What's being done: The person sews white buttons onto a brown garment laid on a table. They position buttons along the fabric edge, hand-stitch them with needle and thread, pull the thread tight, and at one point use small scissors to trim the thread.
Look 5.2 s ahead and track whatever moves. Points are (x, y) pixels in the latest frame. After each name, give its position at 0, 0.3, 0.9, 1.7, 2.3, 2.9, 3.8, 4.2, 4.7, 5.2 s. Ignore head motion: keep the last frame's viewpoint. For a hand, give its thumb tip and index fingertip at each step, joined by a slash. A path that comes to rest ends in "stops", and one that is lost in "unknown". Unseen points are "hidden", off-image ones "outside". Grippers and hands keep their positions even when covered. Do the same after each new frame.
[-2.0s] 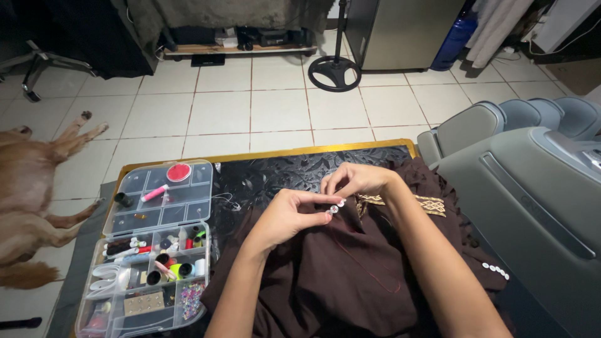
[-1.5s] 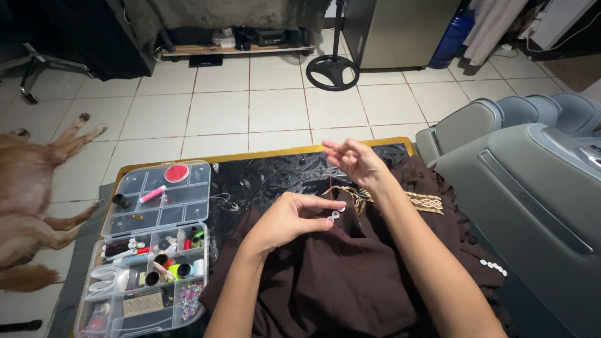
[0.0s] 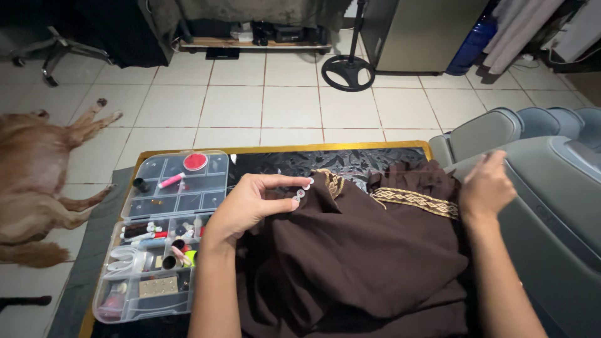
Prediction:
brown garment with white buttons: (357, 252) (359, 251) (367, 254) (360, 255) (351, 255) (346, 258) (347, 257) (346, 256) (343, 254) (342, 252)
needle with red thread: (485, 158) (483, 159) (359, 116) (327, 194) (334, 206) (338, 213) stops
left hand: (296, 206)/(308, 184) (303, 210)/(316, 188) (329, 227)/(345, 204) (325, 241)/(347, 214) (323, 238)/(341, 214) (324, 241)/(341, 216) (328, 241)/(342, 224) (329, 241)/(342, 224) (325, 240)/(339, 226) (324, 240)/(335, 224)
right hand: (482, 157)/(490, 160) (483, 156)/(491, 159) (359, 119)/(356, 125) (336, 192)/(332, 194) (334, 221)/(334, 224) (333, 223)/(344, 225) (337, 231)/(333, 229) stops

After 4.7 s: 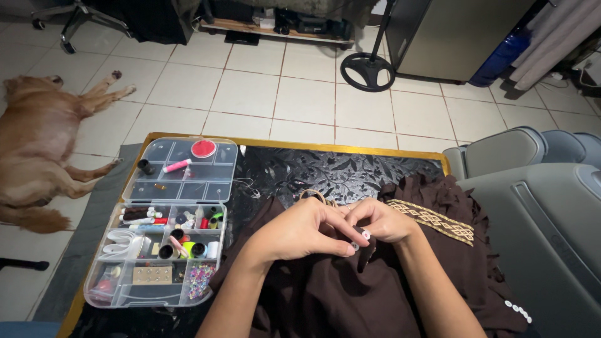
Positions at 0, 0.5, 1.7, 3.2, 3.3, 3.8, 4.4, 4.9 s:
brown garment with white buttons: (366, 272) (366, 270) (363, 267) (361, 265) (362, 264) (359, 258) (360, 252) (359, 251)
needle with red thread: (358, 227) (358, 228) (354, 226) (355, 223) (354, 226) (348, 221) (348, 215) (341, 204)
left hand: (349, 255)/(364, 242) (348, 255)/(361, 240) (344, 249)/(356, 235) (342, 248)/(358, 225) (341, 244)/(357, 223) (340, 231)/(354, 214) (342, 220)/(351, 209) (335, 201)/(345, 192)
right hand: (357, 243)/(350, 239) (353, 242)/(350, 239) (354, 238)/(335, 231) (349, 223)/(341, 210) (350, 209)/(343, 201) (352, 228)/(352, 215) (353, 218)/(352, 212) (350, 208)/(350, 204)

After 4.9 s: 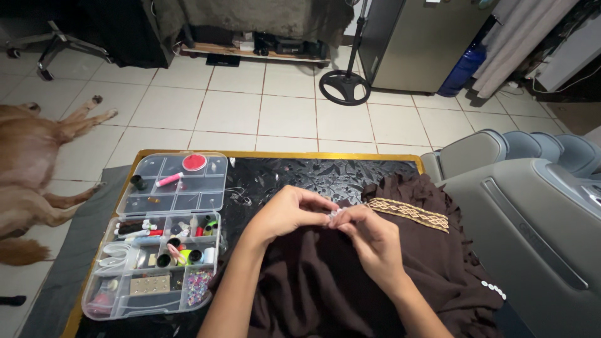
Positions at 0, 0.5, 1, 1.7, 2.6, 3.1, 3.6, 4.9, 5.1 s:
brown garment with white buttons: (353, 268) (356, 261) (355, 261) (355, 270) (357, 276) stops
needle with red thread: (332, 223) (382, 202) (522, 202) (313, 202) (299, 215) (293, 216) (299, 220) (300, 201) (304, 175)
left hand: (326, 219)/(335, 209) (302, 211)/(301, 200) (289, 208)/(288, 200) (292, 218)/(302, 201) (289, 230)/(301, 208) (287, 232)/(295, 212) (295, 236)/(308, 213) (305, 254)/(322, 228) (307, 258)/(324, 230)
right hand: (342, 225)/(342, 222) (396, 193)/(393, 191) (544, 204)/(533, 202) (330, 209)/(321, 200) (307, 221)/(303, 217) (293, 221)/(294, 211) (300, 180)/(290, 178) (304, 203)/(303, 204) (316, 163)/(315, 166)

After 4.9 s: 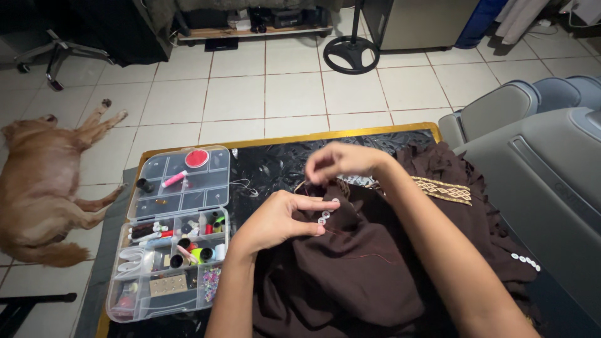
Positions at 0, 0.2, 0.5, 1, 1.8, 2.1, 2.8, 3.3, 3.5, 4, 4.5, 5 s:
needle with red thread: (311, 180) (313, 153) (338, 133) (384, 95) (417, 103) (314, 173) (327, 219) stops
left hand: (321, 233)/(335, 205) (322, 237)/(338, 207) (326, 242)/(343, 212) (328, 254)/(348, 222) (324, 263)/(350, 223) (323, 264)/(350, 226) (323, 270)/(349, 232) (323, 261)/(346, 228) (322, 259)/(344, 228) (323, 254)/(339, 232) stops
right hand: (315, 181)/(315, 182) (324, 139)/(322, 141) (348, 113)/(346, 115) (386, 91)/(387, 97) (414, 103)/(417, 103) (321, 171)/(322, 174) (331, 231)/(324, 236) (332, 231)/(317, 236) (333, 231)/(317, 235) (331, 233)/(318, 236) (333, 235)/(319, 235) (335, 236)/(328, 233)

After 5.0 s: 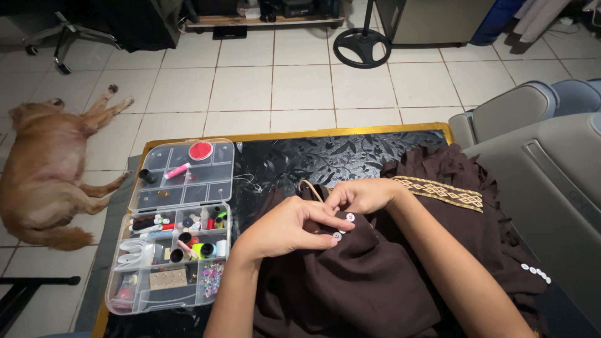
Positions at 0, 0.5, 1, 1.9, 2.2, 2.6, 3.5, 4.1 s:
brown garment with white buttons: (381, 256) (381, 256) (380, 256) (382, 251) (383, 248) stops
needle with red thread: (337, 211) (337, 211) (336, 213) (333, 209) (378, 204) (462, 181) outside (333, 186)
left hand: (333, 246)/(349, 227) (333, 246)/(350, 227) (332, 242)/(347, 225) (328, 214)/(340, 200) (326, 208)/(339, 194) (320, 202)/(330, 187) (314, 201)/(323, 186) (320, 201)/(332, 182)
right hand: (341, 230)/(334, 227) (342, 231)/(339, 228) (342, 234)/(335, 228) (336, 211)/(338, 208) (391, 197)/(389, 199) (483, 172)/(476, 173) outside (339, 188)/(338, 184)

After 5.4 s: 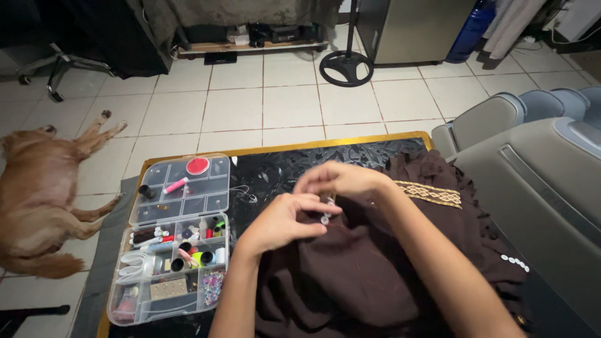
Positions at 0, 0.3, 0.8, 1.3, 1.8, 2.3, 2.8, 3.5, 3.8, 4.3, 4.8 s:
needle with red thread: (325, 210) (331, 209) (320, 203) (352, 134) (409, 111) (415, 111) (307, 193) (334, 215) (336, 215) (336, 224) (331, 235)
left hand: (322, 233)/(338, 213) (326, 248)/(343, 227) (326, 250)/(344, 227) (332, 256)/(350, 230) (328, 261)/(353, 233) (328, 263)/(355, 227) (325, 263)/(347, 237) (322, 261)/(346, 221) (324, 257)/(344, 219) (325, 257)/(343, 228) (319, 269)/(338, 246)
right hand: (312, 191)/(300, 194) (333, 225)/(329, 227) (326, 209)/(321, 209) (361, 126)/(362, 126) (407, 111)/(411, 113) (412, 114)/(417, 114) (315, 190)/(312, 190) (335, 234)/(341, 229) (338, 232)/(339, 232) (335, 237)/(337, 240) (336, 245)/(329, 250)

